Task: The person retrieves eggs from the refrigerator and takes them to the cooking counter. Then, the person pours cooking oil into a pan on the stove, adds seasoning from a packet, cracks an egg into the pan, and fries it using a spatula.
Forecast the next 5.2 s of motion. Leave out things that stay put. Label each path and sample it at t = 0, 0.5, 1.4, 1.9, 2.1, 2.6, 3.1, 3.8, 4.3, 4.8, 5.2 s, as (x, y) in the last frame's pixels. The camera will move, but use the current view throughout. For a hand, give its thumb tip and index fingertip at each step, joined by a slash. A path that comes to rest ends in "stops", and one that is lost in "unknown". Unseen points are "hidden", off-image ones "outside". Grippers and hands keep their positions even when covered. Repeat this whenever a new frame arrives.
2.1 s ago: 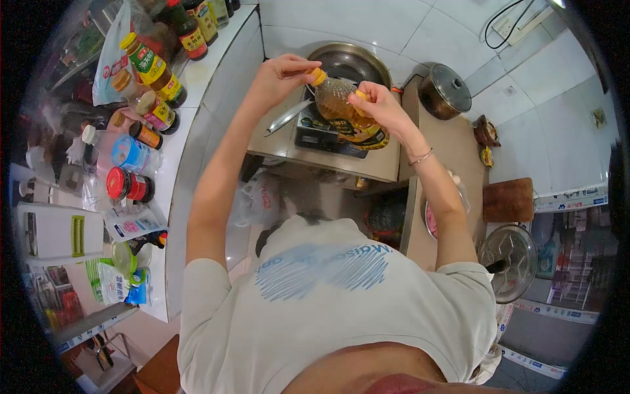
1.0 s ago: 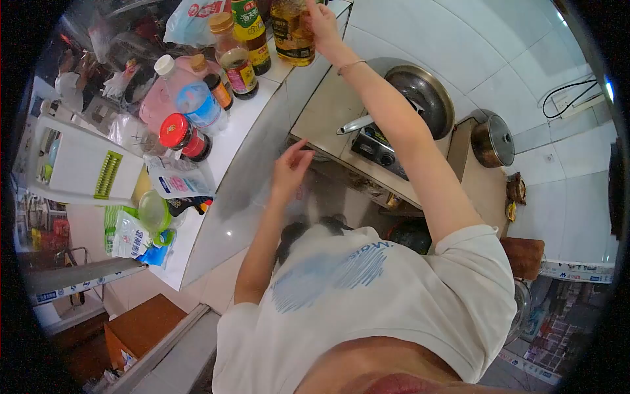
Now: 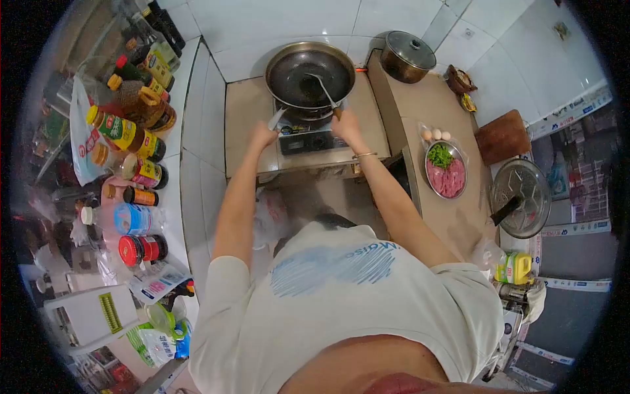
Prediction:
metal spatula with wooden handle: (327, 95) (364, 94) (371, 97) (376, 104) (375, 103) (375, 93) (384, 84) (373, 82) (343, 125) stops
left hand: (279, 134)/(268, 131) (278, 138)/(268, 136) (268, 130)/(257, 128) (271, 150)/(260, 146) (276, 144)/(266, 143) (276, 134)/(266, 130) (269, 135)/(260, 130) (267, 209)/(253, 195) (278, 250)/(268, 236) (269, 285)/(266, 276) (275, 290)/(274, 283)
right hand: (337, 117)/(346, 114) (373, 123)/(375, 126) (383, 134)/(382, 137) (389, 132)/(389, 138) (390, 128)/(389, 135) (390, 122)/(394, 120) (406, 101)/(407, 92) (403, 98)/(403, 89) (280, 178)/(279, 174) (181, 286)/(169, 277) (186, 281)/(187, 276)

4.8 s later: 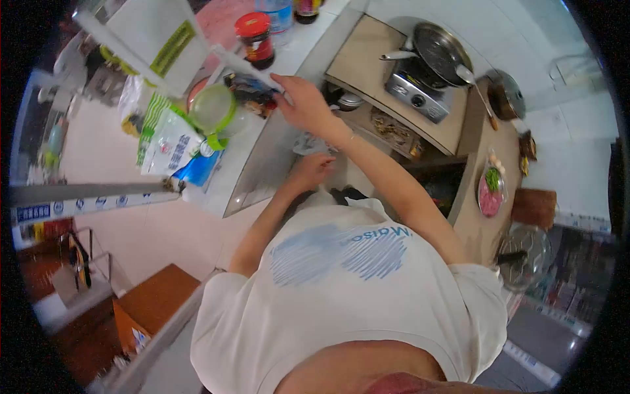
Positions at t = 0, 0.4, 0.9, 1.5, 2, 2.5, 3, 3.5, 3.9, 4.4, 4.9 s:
white and blue seasoning packet: (246, 69) (276, 62) (485, 101) (512, 89) (491, 64) (487, 54) (493, 44) (488, 49) (490, 49) (497, 51) (497, 46)
left hand: (331, 169)/(333, 160) (336, 176)/(337, 170) (352, 169)/(353, 163) (348, 169)/(349, 162) (330, 167)/(330, 161) (331, 167)/(330, 162) (329, 169)/(327, 165) stops
right hand: (277, 94)/(274, 76) (309, 83)/(307, 83) (490, 124)/(485, 120) (518, 107)/(515, 108) (500, 66)/(498, 71) (492, 60)/(491, 65) (496, 53)/(493, 58) (492, 52)/(491, 58) (494, 54)/(491, 59) (498, 59)/(496, 62) (492, 62)/(483, 61)

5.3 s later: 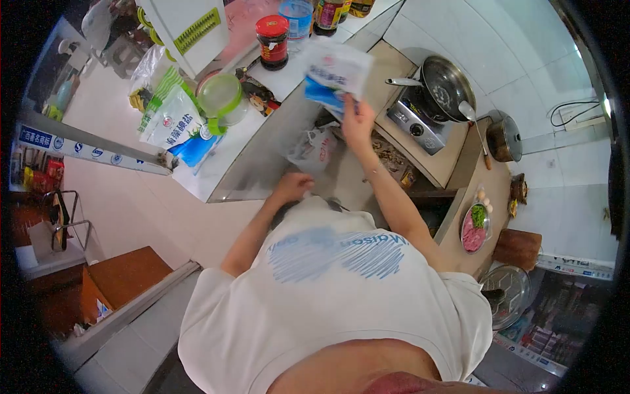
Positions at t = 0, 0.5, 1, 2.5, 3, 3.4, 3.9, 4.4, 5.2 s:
metal spatula with wooden handle: (478, 133) (478, 133) (478, 133) (501, 110) (510, 113) (509, 112) (502, 109) (507, 112) (511, 110)
white and blue seasoning packet: (336, 75) (259, 74) stops
left hand: (312, 185)/(311, 180) (308, 188)/(308, 184) (329, 178)/(327, 174) (319, 170)/(318, 163) (321, 173)/(319, 167) (321, 174)/(319, 169) (323, 174)/(320, 170) (323, 177)/(320, 173) (321, 179)/(317, 176)
right hand: (348, 95)/(344, 90) (344, 136)/(348, 125) (479, 172)/(479, 169) (485, 127)/(490, 127) (483, 120)/(487, 123) (479, 115)/(485, 118) (475, 115)/(480, 117) (477, 115)/(482, 119) (484, 108)/(488, 108)

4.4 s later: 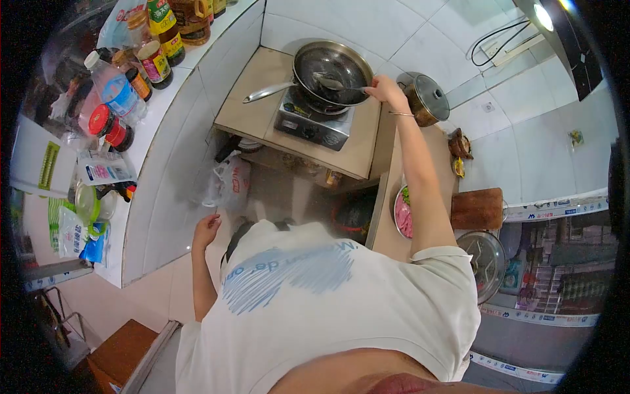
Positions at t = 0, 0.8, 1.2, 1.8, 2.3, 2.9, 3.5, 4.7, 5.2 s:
metal spatula with wooden handle: (346, 88) (353, 78) (368, 95) (370, 89) (338, 81) (337, 85) (348, 84) (346, 82) (359, 87)
left hand: (219, 222)/(218, 218) (219, 224)/(218, 221) (222, 225)/(220, 222) (265, 97)/(259, 86) (267, 99)/(260, 92) (268, 104)/(263, 97) (255, 106)/(252, 100) (247, 104)/(245, 104) (252, 109)/(251, 107)
right hand: (365, 92)/(375, 93) (374, 79)/(380, 77) (396, 86)/(398, 85) (390, 91)/(393, 88) (364, 85)/(367, 83) (364, 90)/(367, 91) (365, 89)/(371, 93) (363, 88)/(372, 92) (373, 84)/(380, 85)

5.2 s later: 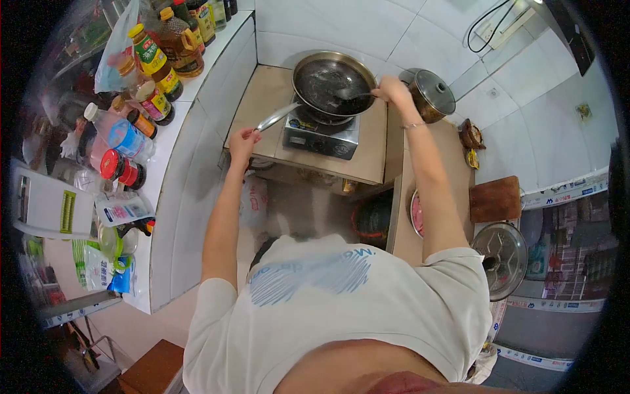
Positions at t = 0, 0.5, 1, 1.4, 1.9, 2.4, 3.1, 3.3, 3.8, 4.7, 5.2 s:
metal spatula with wooden handle: (359, 95) (380, 85) (341, 95) (355, 84) (342, 97) (345, 102) (355, 106) (351, 96) (353, 104) (389, 95) (394, 107)
left hand: (257, 132)/(255, 130) (281, 120)/(271, 114) (278, 124)/(268, 120) (277, 111)/(261, 106) (280, 123)/(264, 119) (268, 120)/(254, 115) (274, 116)/(267, 111) (272, 112)/(265, 107) (257, 119)/(249, 107) (242, 217)/(239, 215) (244, 265)/(238, 265)
right hand: (372, 90)/(380, 90) (390, 73)/(395, 67) (369, 89)/(372, 90) (370, 88)/(376, 90) (367, 93)/(371, 94) (371, 104)/(375, 103) (374, 102)/(379, 101) (368, 101)/(377, 102) (370, 102)/(378, 105) (420, 121)/(419, 108) (424, 129)/(423, 118)

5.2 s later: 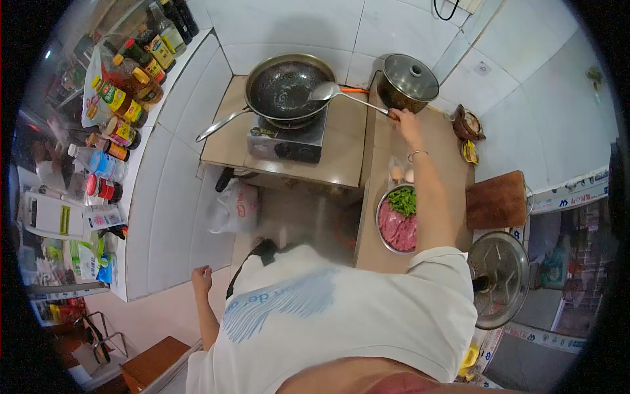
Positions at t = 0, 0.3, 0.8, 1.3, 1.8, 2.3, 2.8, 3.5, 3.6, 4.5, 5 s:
brown egg: (397, 173) (397, 173) (397, 173) (397, 173) (397, 173) (397, 173) (398, 169) (281, 191) (261, 184) (239, 122) (253, 109)
pale cream egg: (409, 176) (409, 176) (409, 176) (409, 176) (409, 176) (412, 176) (385, 185) (336, 199) (303, 196) (242, 109) (279, 96)
left hand: (209, 268)/(206, 268) (208, 281)/(206, 280) (216, 243)/(214, 239) (215, 249)/(214, 241) (244, 260)/(246, 252) (388, 186)/(395, 180) (399, 177)/(399, 165) (277, 188)/(286, 186) (256, 181)/(266, 179) (229, 118)/(243, 117) (243, 105)/(257, 105)
right hand: (396, 121)/(393, 109) (389, 122)/(392, 111) (375, 198)/(378, 187) (318, 294)/(325, 289) (347, 270)/(351, 269) (414, 177)/(418, 173) (411, 173)/(411, 170) (343, 199)/(339, 193) (309, 194)/(309, 189) (233, 119)/(238, 103) (273, 90)/(277, 84)

